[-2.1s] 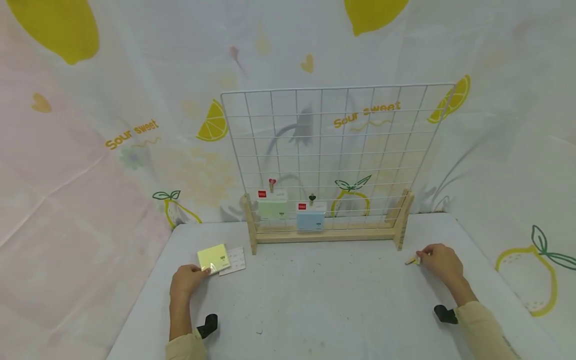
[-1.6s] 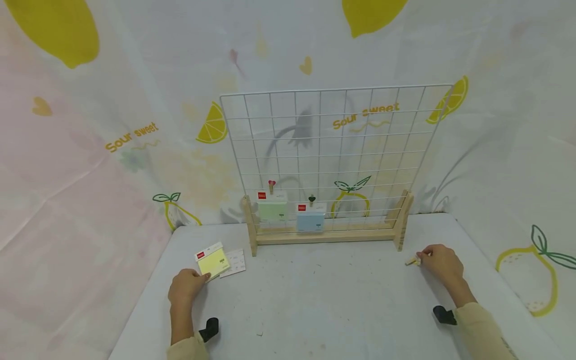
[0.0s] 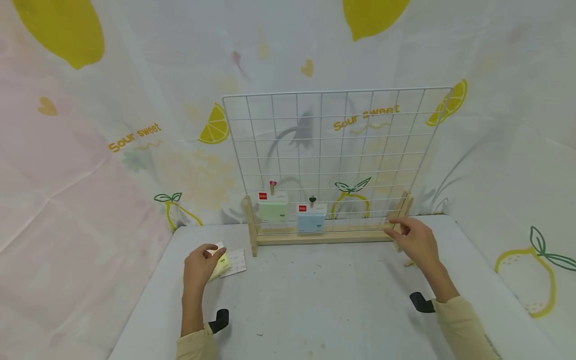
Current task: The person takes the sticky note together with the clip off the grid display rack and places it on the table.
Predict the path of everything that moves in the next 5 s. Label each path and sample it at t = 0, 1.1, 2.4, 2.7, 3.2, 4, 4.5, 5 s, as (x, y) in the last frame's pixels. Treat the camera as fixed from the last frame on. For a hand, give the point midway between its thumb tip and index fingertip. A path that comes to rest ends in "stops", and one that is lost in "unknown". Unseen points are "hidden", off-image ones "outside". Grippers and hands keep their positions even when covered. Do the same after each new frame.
left hand: (215, 250) (235, 236) (253, 223) (255, 220) (258, 216) stops
right hand: (384, 228) (354, 218) (313, 205) (301, 202) (282, 196) (266, 189) stops

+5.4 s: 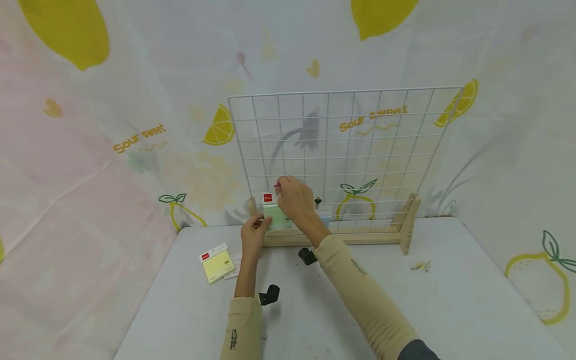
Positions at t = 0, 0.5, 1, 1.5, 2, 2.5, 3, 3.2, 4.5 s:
green sticky note pack: (276, 213) (274, 214) (275, 214) (271, 220) (266, 228) (261, 237) (252, 243) (247, 245) (218, 254)
wooden clip with red decoration: (277, 186) (280, 185) (290, 187) (298, 193) (308, 204) (322, 213) (337, 221) (341, 224) (392, 242)
left hand: (265, 217) (264, 219) (261, 221) (256, 225) (249, 232) (243, 240) (235, 247) (231, 248) (198, 259)
right hand: (273, 189) (275, 187) (284, 188) (293, 196) (303, 206) (315, 215) (331, 224) (337, 228) (388, 243)

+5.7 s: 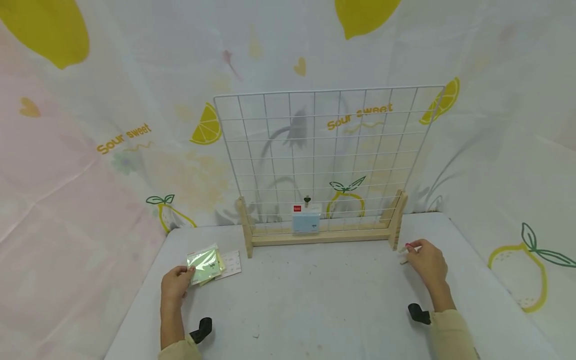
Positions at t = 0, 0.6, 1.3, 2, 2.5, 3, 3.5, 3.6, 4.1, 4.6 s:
left hand: (184, 272) (183, 277) (182, 277) (210, 249) (236, 241) (254, 237) (265, 233) (267, 233) (275, 232) (285, 229)
right hand: (407, 249) (412, 254) (408, 250) (392, 234) (369, 226) (351, 217) (334, 211) (331, 211) (310, 205) (302, 202)

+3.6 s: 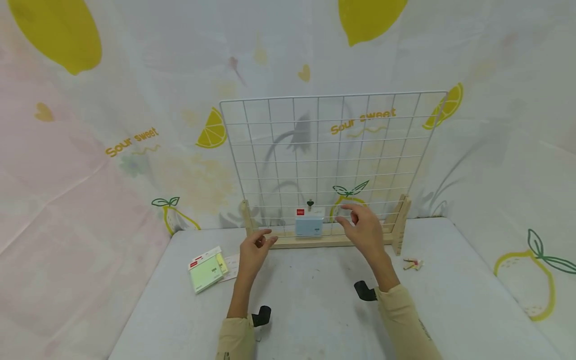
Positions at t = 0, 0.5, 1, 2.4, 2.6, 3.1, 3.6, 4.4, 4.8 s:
blue sticky note pack: (310, 223) (310, 223) (310, 223) (306, 225) (307, 225) (308, 232) (305, 230) (303, 230) (297, 232)
wooden clip with dark green decoration: (311, 205) (311, 205) (311, 205) (310, 204) (310, 203) (309, 205) (310, 204) (321, 206) (328, 210)
left hand: (270, 236) (278, 235) (288, 232) (295, 228) (296, 229) (295, 230) (291, 230) (286, 231) (281, 233)
right hand: (334, 214) (313, 209) (305, 205) (305, 204) (305, 204) (306, 205) (306, 203) (317, 205) (323, 210)

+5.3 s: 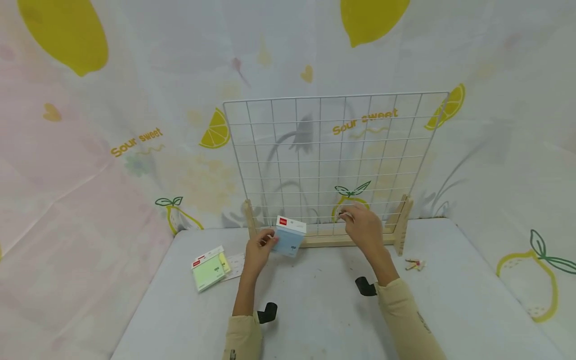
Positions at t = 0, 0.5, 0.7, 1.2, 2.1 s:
blue sticky note pack: (288, 237) (269, 239) (262, 241) (249, 245) (214, 257)
wooden clip with dark green decoration: (344, 216) (354, 220) (360, 223) (378, 228) (408, 246)
left hand: (272, 237) (253, 239) (245, 241) (231, 247) (195, 259)
right hand: (337, 215) (347, 219) (353, 221) (371, 227) (403, 247)

